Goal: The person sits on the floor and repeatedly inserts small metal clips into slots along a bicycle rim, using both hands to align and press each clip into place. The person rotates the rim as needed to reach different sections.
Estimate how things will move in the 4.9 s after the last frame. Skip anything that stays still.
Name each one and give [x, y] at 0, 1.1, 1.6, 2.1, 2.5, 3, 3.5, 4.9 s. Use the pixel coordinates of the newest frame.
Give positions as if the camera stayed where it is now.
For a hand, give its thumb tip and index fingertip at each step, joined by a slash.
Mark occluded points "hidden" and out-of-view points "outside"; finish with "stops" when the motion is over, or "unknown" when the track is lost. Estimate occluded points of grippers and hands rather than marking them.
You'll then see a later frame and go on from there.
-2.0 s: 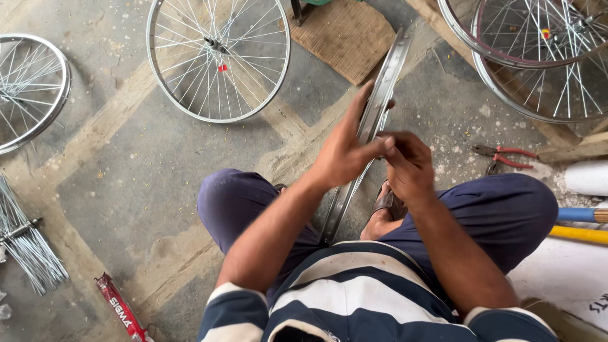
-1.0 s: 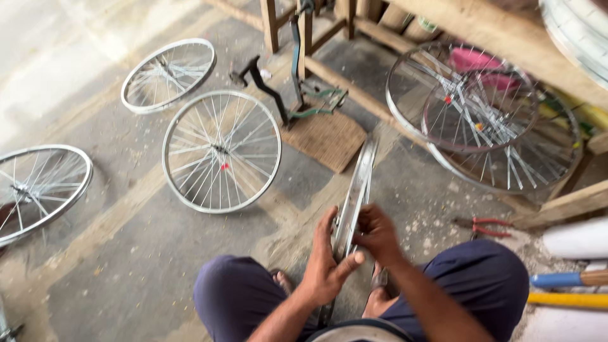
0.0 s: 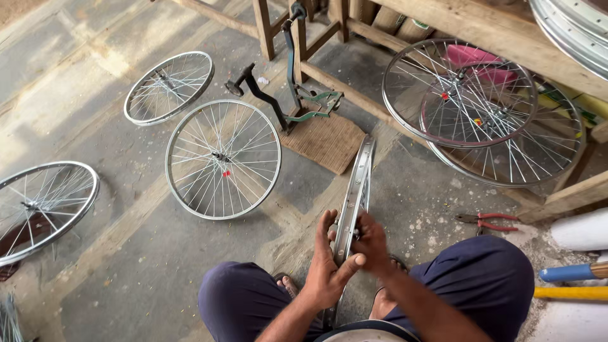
silver spoked bicycle wheel: [349, 226] [359, 226] [357, 223] [354, 219] [359, 219] [361, 217] [353, 220] [351, 216]
small metal spoke wrench: [356, 233] hidden hidden [365, 227] [370, 233] [376, 232] hidden [360, 229]
left hand: [362, 258]/[325, 212] [370, 263]/[332, 215] [373, 264]/[334, 216] [365, 257]/[328, 213] [373, 264]/[333, 215] [375, 267]/[335, 216] [364, 264]/[326, 217] [351, 269]/[330, 222]
right hand: [343, 234]/[343, 219] [369, 239]/[348, 226] [350, 232]/[348, 214] [354, 234]/[349, 215] [371, 237]/[366, 225] [358, 234]/[367, 216] [340, 241]/[333, 228] [361, 231]/[359, 218]

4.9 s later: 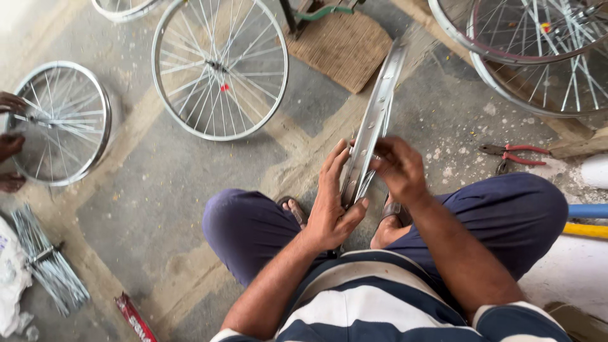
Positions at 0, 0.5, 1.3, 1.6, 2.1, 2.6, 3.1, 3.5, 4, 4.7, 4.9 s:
silver spoked bicycle wheel: [368, 144] [367, 149] [374, 153] [391, 148] [391, 152] [387, 152] [384, 154] [378, 156] [371, 156] [380, 152] [384, 154]
small metal spoke wrench: [375, 159] [380, 161] [390, 164] [396, 164] [407, 163] [404, 163] [397, 163] [392, 163] [387, 164] [392, 171] [394, 173]
left hand: [362, 200]/[344, 151] [361, 204]/[340, 154] [350, 157]/[376, 152] [386, 151]/[403, 145] [383, 161]/[402, 150] [376, 158]/[392, 152] [373, 165]/[385, 153] [367, 164]/[383, 156] [360, 150]/[376, 143] [364, 155]/[384, 152] [371, 171]/[381, 158]
right hand: [376, 161]/[375, 146] [369, 165]/[370, 155] [357, 160]/[376, 151] [391, 173]/[388, 143] [375, 158]/[393, 132] [366, 158]/[394, 154] [384, 175]/[376, 146] [370, 170]/[378, 139] [358, 160]/[385, 156] [375, 169]/[378, 136] [361, 162]/[384, 153]

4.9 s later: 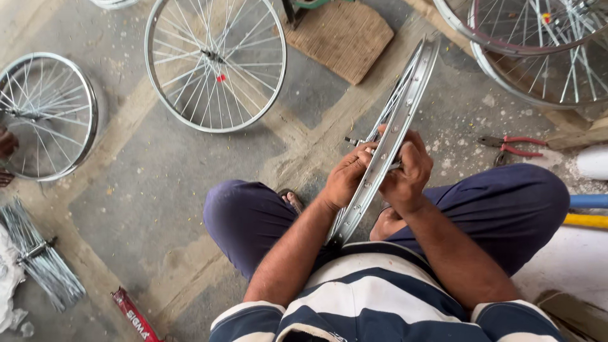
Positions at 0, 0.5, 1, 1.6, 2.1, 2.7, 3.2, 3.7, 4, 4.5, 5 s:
silver spoked bicycle wheel: [385, 145] [389, 148] [379, 145] [367, 140] [372, 142] [375, 143] [369, 143] [358, 144] [364, 142] [363, 148] [375, 141]
small metal spoke wrench: [395, 164] [406, 164] [394, 159] hidden hidden [382, 162] [370, 164] [353, 163] [361, 165] [376, 162] [372, 163]
left hand: [372, 163]/[381, 150] [375, 155]/[394, 149] [363, 122]/[369, 108] [379, 175]/[357, 113] [368, 202]/[354, 143] [375, 201]/[348, 142] [372, 200]/[339, 142] [357, 199]/[325, 141] [364, 202]/[331, 144] [373, 199]/[335, 144] [385, 204]/[346, 144]
right hand: [362, 153]/[386, 144] [385, 172]/[374, 150] [382, 162]/[387, 149] [368, 175]/[361, 168] [388, 164]/[387, 152] [362, 163]/[379, 159] [346, 169]/[342, 156] [355, 175]/[357, 161] [345, 161]/[345, 145] [351, 153]/[365, 148] [366, 155]/[381, 137]

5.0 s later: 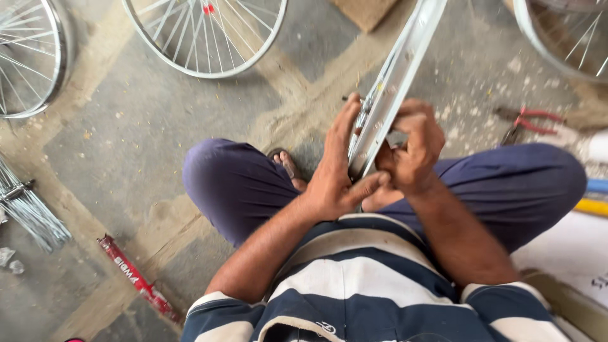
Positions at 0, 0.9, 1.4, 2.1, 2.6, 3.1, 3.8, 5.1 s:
silver spoked bicycle wheel: [383, 105] [370, 105] [364, 104] [369, 107] [388, 104] [373, 103] [377, 122] [381, 112]
small metal spoke wrench: [376, 129] [369, 131] [376, 111] hidden hidden [376, 118] [382, 122] [387, 134]
left hand: [385, 177]/[350, 106] [367, 167]/[337, 104] [371, 155]/[341, 93] [376, 162]/[345, 101] [391, 173]/[361, 102] [364, 170]/[356, 105] [344, 175]/[326, 106] [420, 47]/outside
right hand: [370, 120]/[390, 101] [354, 129]/[362, 118] [357, 118]/[361, 94] [365, 116]/[353, 103] [382, 122]/[378, 108] [375, 121]/[375, 107] [366, 135]/[389, 124] [374, 139]/[375, 114]

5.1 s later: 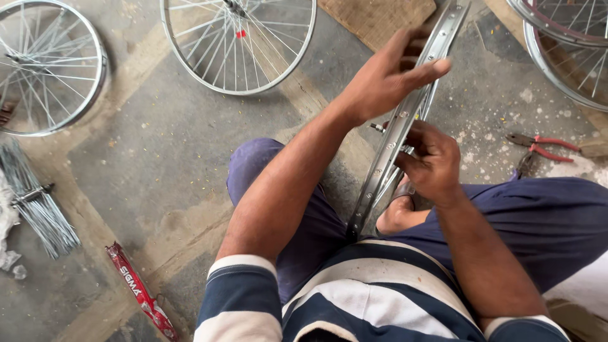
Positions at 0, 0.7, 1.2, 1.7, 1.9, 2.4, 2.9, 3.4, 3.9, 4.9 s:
silver spoked bicycle wheel: [401, 128] [401, 127] [402, 129] [399, 129] [399, 128] [402, 127] [399, 131] [400, 131] [405, 132] [414, 132]
small metal spoke wrench: [407, 150] [409, 150] [405, 154] [400, 158] [404, 167] [410, 147] [399, 153] hidden hidden hidden
left hand: [441, 68]/[429, 28] [446, 64]/[435, 16] [444, 65]/[433, 18] [445, 67]/[434, 22] [442, 55]/[419, 22] [428, 51]/[419, 73] [420, 49]/[416, 91] [417, 57]/[420, 35] [428, 55]/[430, 26] [443, 54]/[441, 25]
right hand: [394, 155]/[395, 131] [391, 157]/[392, 134] [369, 151]/[375, 136] [370, 148]/[391, 152] [384, 167]/[393, 153] [406, 151]/[414, 140] [382, 144]/[397, 139] [389, 158]/[398, 135] [393, 154]/[391, 133] [389, 160]/[384, 140]

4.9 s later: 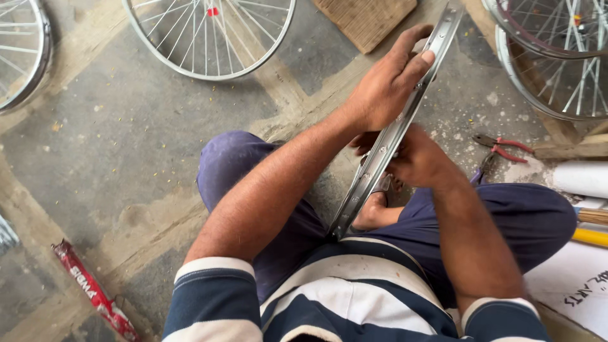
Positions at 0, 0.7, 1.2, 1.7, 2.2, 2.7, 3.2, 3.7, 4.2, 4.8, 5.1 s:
silver spoked bicycle wheel: [393, 131] [373, 133] [374, 134] [374, 133] [375, 132] [388, 131] stops
small metal spoke wrench: hidden [376, 139] [383, 146] [377, 149] [386, 151] [395, 152] [396, 148] [393, 167] [386, 164] stops
left hand: [425, 54]/[424, 24] [397, 58]/[400, 36] [402, 62]/[403, 39] [397, 61]/[401, 38] [404, 62]/[403, 39] [419, 58]/[420, 32] [422, 80]/[410, 97] [437, 69]/[418, 37] [437, 75]/[424, 13] [438, 74]/[432, 21] [438, 80]/[435, 28]
right hand: [367, 158]/[364, 138] [359, 148]/[363, 129] [373, 152]/[369, 140] [356, 151]/[368, 133] [348, 144]/[352, 133] [377, 152]/[384, 132] [399, 161]/[404, 152] [375, 153]/[387, 143] [372, 167]/[379, 137] [384, 168]/[373, 155] [394, 169]/[372, 155]

